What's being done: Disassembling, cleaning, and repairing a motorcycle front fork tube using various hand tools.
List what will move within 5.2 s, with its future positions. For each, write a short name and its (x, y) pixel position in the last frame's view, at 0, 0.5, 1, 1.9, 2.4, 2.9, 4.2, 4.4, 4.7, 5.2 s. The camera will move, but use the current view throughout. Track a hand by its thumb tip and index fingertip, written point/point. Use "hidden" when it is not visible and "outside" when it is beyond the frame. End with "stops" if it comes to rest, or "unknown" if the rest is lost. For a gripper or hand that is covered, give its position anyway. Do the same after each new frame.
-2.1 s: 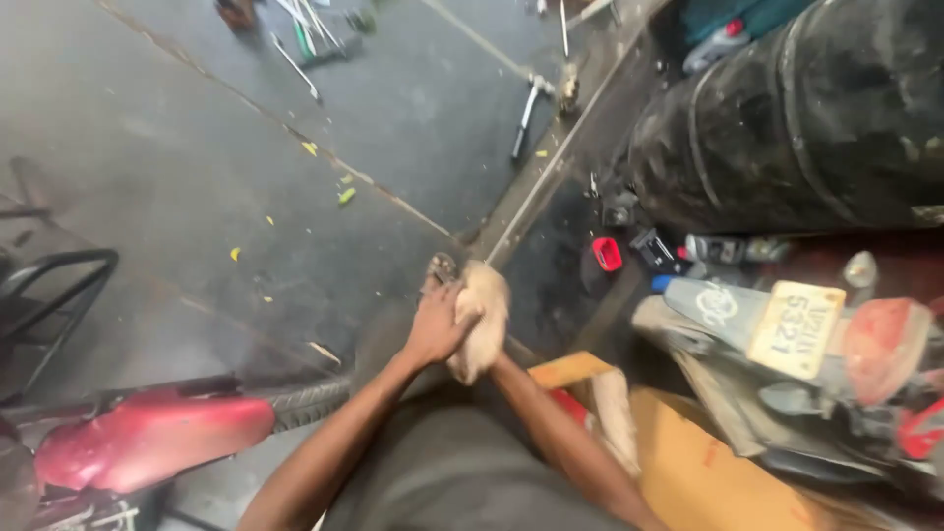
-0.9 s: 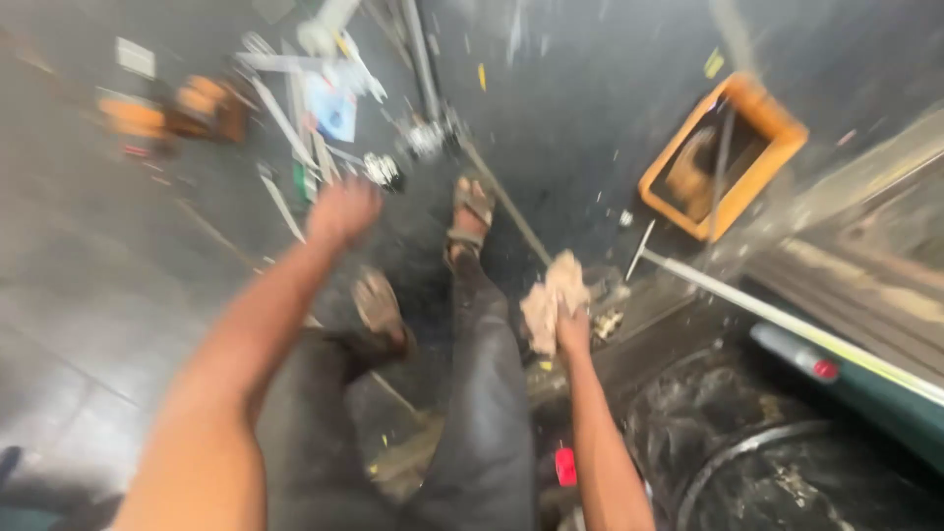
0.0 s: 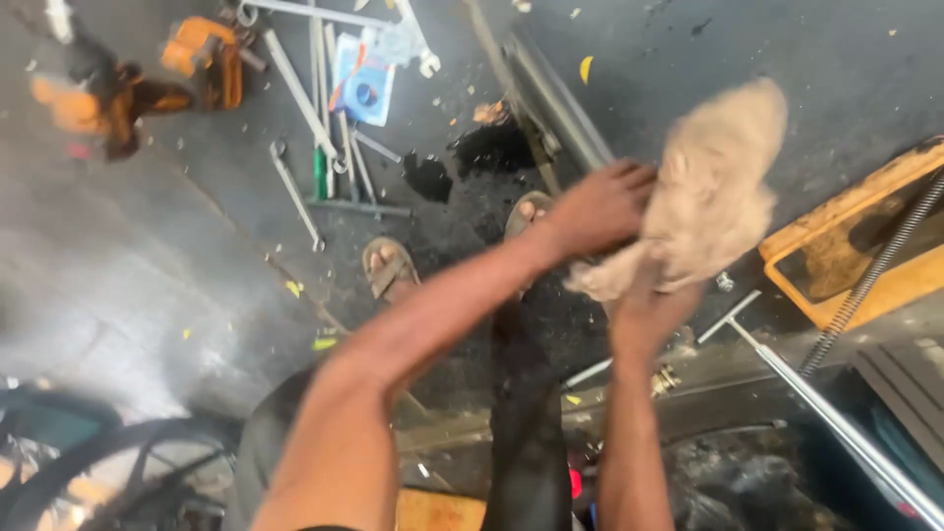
beige cloth rag: (705, 192) (639, 243) (650, 233) (642, 172) stops
black motorcycle fork tube: (568, 125) (525, 222) (481, 323) (442, 350) (465, 336) (478, 321) (562, 182) (565, 171) (567, 164) (573, 162)
long green-handled screwdriver: (319, 125) (319, 125) (319, 125) (319, 125) (317, 61) (325, 122) (430, 333) (438, 332) (444, 310) (348, 340)
black rubber dust seal ring: hidden (603, 318) (407, 359) (297, 339) (296, 327) (304, 326) (432, 243) (433, 234) (433, 229) (438, 227)
left hand: (634, 214)/(652, 201) (567, 316)/(590, 287) (431, 358)/(414, 330) (322, 294)/(298, 293) (315, 282)/(293, 280) (314, 281)/(298, 284) (440, 228)/(426, 235) (441, 225)/(429, 231) (445, 221)/(428, 225) (449, 221)/(434, 222)
right hand: (655, 250)/(667, 236) (643, 264)/(630, 263) (630, 259)/(662, 238) (364, 88)/(402, 100) (359, 82)/(389, 75) (384, 145)/(397, 143) (514, 413)/(511, 349) (517, 418)/(525, 356) (525, 373)/(554, 376) (417, 378)/(443, 323)

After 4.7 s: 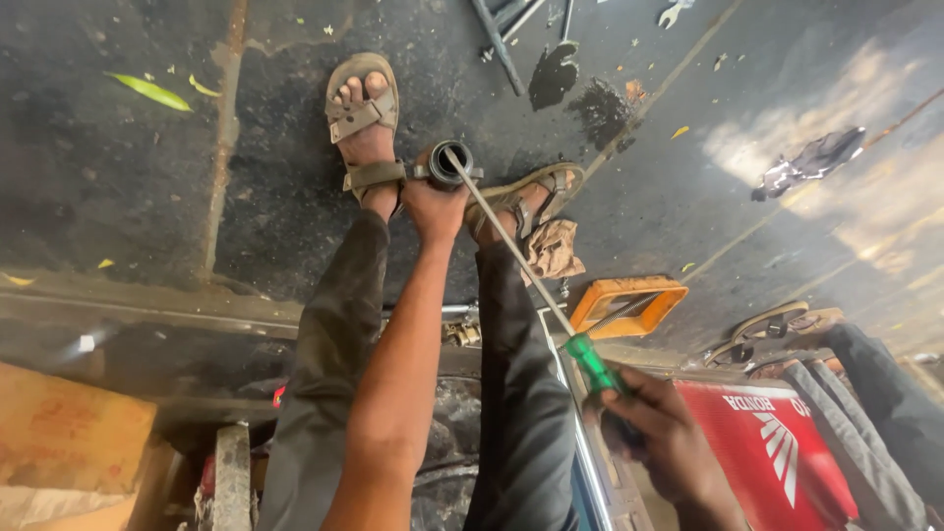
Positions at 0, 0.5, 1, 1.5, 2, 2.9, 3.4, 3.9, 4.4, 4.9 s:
black motorcycle fork tube: (447, 167) (452, 172) (433, 167) (433, 153) (435, 162) (425, 153) (471, 196) (421, 158) (423, 162) (427, 163)
long green-handled screwdriver: (546, 298) (540, 294) (565, 331) (553, 309) (542, 283) (540, 328) (502, 264) (526, 377) (629, 492) outside
black rubber dust seal ring: (450, 162) (456, 166) (439, 164) (437, 147) (437, 157) (430, 149) (426, 153) (422, 157) (427, 163) (431, 162)
left hand: (478, 173)/(447, 153) (482, 178)/(455, 157) (463, 182)/(424, 150) (460, 160)/(432, 127) (452, 171)/(431, 141) (444, 167)/(434, 134) (427, 149)/(381, 92) (444, 169)/(425, 131) (445, 172)/(427, 138) (449, 172)/(432, 137)
right hand: (610, 396)/(595, 399) (583, 375)/(581, 323) (558, 367)/(567, 326) (534, 359)/(547, 329) (552, 361)/(555, 328) (497, 355)/(512, 331) (451, 278)/(460, 277) (507, 372)/(514, 359) (527, 374)/(535, 364) (545, 359)/(558, 354)

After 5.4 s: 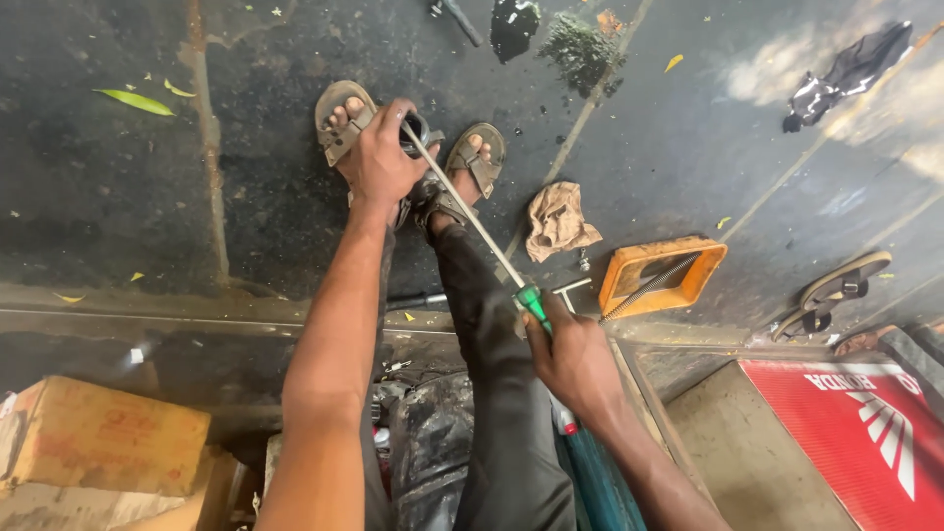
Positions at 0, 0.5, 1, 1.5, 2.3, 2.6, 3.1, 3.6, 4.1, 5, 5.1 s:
beige cloth rag: (559, 221) (559, 221) (559, 221) (559, 221) (559, 221) (559, 221) (519, 185) outside outside outside outside
black motorcycle fork tube: (415, 137) (406, 137) (472, 173) (437, 163) (442, 24) (444, 10) outside (423, 11) outside outside outside
long green-handled screwdriver: (499, 255) (464, 207) (522, 162) (618, 142) (610, 205) (408, 131) stops
black rubber dust seal ring: (413, 131) (412, 131) (508, 148) (580, 161) (608, 81) stops
left hand: (435, 144)/(411, 109) (436, 138)/(396, 72) (479, 183)/(511, 123) (416, 169)/(496, 117) (442, 77)/(474, 16) (441, 72)/(472, 11) (443, 50)/(446, 20) (435, 56)/(454, 23) (426, 16)/outside outside outside
right hand: (528, 318)/(537, 299) (462, 267)/(476, 269) (482, 237)/(488, 229) (530, 182)/(519, 182) (526, 262)/(520, 284) (456, 209)/(473, 216) (508, 211)/(528, 212) (519, 98)/(553, 73) outside outside outside

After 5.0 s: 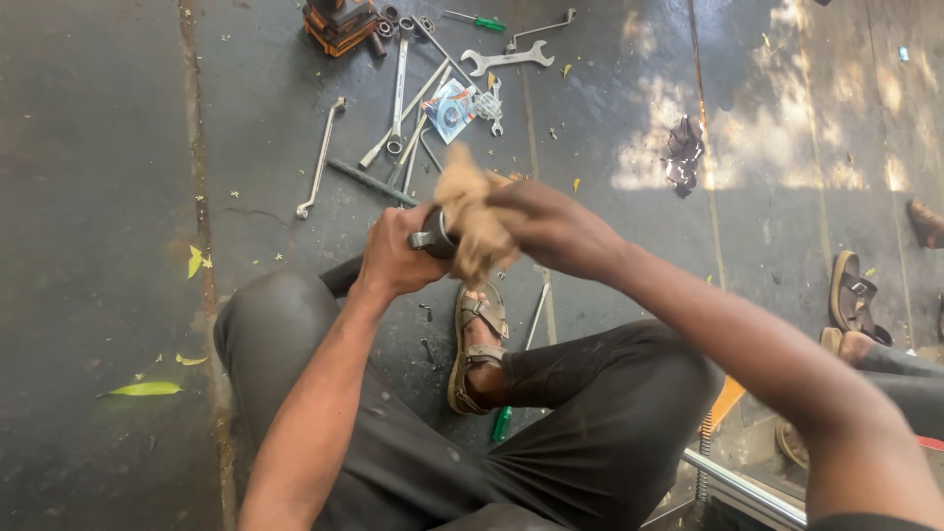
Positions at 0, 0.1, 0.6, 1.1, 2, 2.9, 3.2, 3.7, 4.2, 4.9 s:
beige cloth rag: (475, 214) (463, 238) (523, 204) (449, 213) (420, 213) (478, 317) (530, 239) (437, 261) (485, 208) (471, 294)
black motorcycle fork tube: (420, 240) (419, 241) (411, 234) (415, 241) (483, 316) (397, 247) (422, 235) (411, 232) (442, 241) (378, 263)
left hand: (461, 248)/(447, 220) (468, 249)/(450, 214) (441, 255)/(436, 233) (451, 255)/(442, 227) (484, 348)/(495, 321) (473, 248)/(452, 244) (461, 239)/(450, 216) (442, 230)/(438, 219) (464, 264)/(454, 243) (449, 253)/(437, 249)
right hand: (508, 236)/(483, 208) (499, 241)/(461, 226) (547, 205)/(535, 183) (473, 230)/(453, 202) (488, 281)/(486, 273) (498, 258)/(500, 271) (535, 214)/(526, 213) (455, 220)/(445, 234) (504, 216)/(474, 212) (475, 262)/(468, 261)

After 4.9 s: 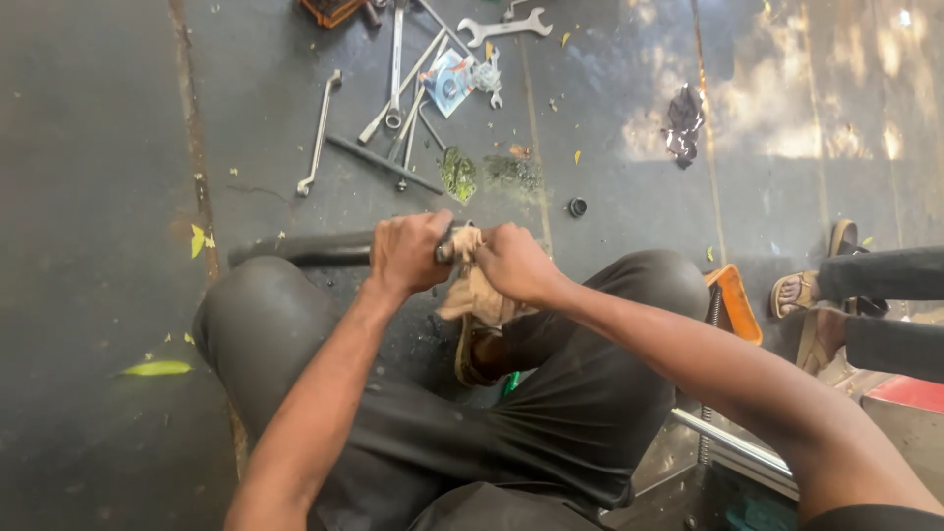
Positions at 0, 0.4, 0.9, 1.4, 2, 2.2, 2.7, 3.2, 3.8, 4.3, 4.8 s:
beige cloth rag: (472, 280) (513, 213) (509, 232) (405, 327) stops
black motorcycle fork tube: (376, 248) (390, 220) (385, 236) (373, 234) (452, 183) (446, 180) (417, 208) (435, 240) (440, 242) (405, 218) (412, 220)
small green-handled screwdriver: outside outside outside outside outside (511, 25) (534, 98) (533, 226) (503, 225) (474, 224) (445, 222)
left hand: (449, 237)/(436, 233) (430, 230)/(411, 210) (424, 252)/(406, 214) (422, 231)/(394, 204) (477, 196)/(430, 123) (472, 203)/(440, 130) (453, 224)/(424, 173) (465, 239)/(447, 207) (470, 254)/(459, 216) (459, 245)/(461, 218) (454, 237)/(446, 189)
right hand: (476, 246)/(468, 246) (524, 143)/(491, 143) (551, 256)/(531, 244) (534, 185)/(525, 176) (519, 40)/(523, 18) (507, 46)/(509, 22) (548, 136)/(527, 126) (531, 270)/(512, 246) (510, 253)/(487, 244) (488, 263)/(483, 258) (447, 297)/(454, 260)

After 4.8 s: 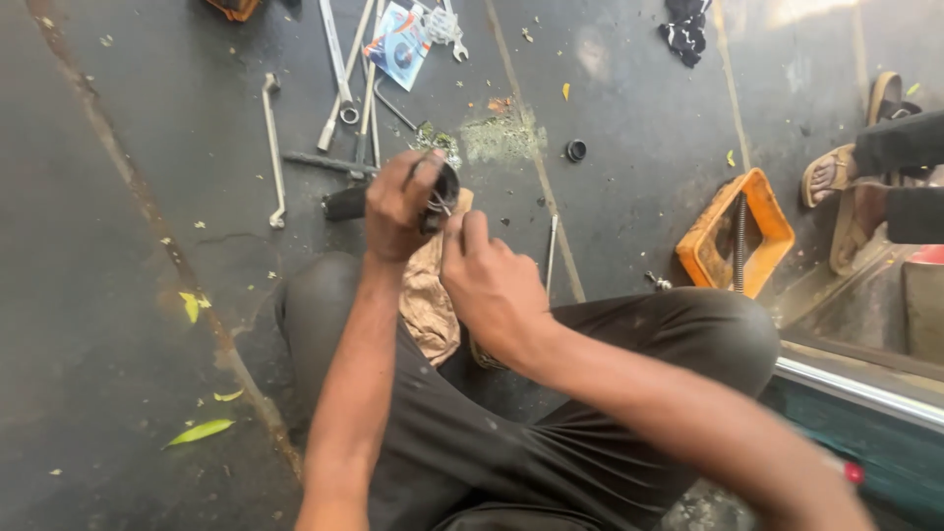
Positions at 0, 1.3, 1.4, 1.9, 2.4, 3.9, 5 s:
black motorcycle fork tube: (413, 193) (390, 173) (390, 170) (397, 174) (398, 187) (389, 178) (219, 271)
small green-handled screwdriver: (448, 214) (542, 234) (543, 223) (527, 199) (513, 179) (422, 161) (167, 343)
left hand: (461, 196)/(437, 151) (432, 176)/(377, 135) (430, 175)/(376, 133) (427, 170)/(379, 143) (435, 206)/(407, 166) (412, 166)/(407, 144) (198, 290)/(218, 239)
right hand: (472, 265)/(468, 225) (412, 199)/(406, 183) (412, 194)/(407, 181) (423, 213)/(414, 177) (532, 199)/(507, 165) (490, 149)/(446, 155) (412, 132)/(407, 123)

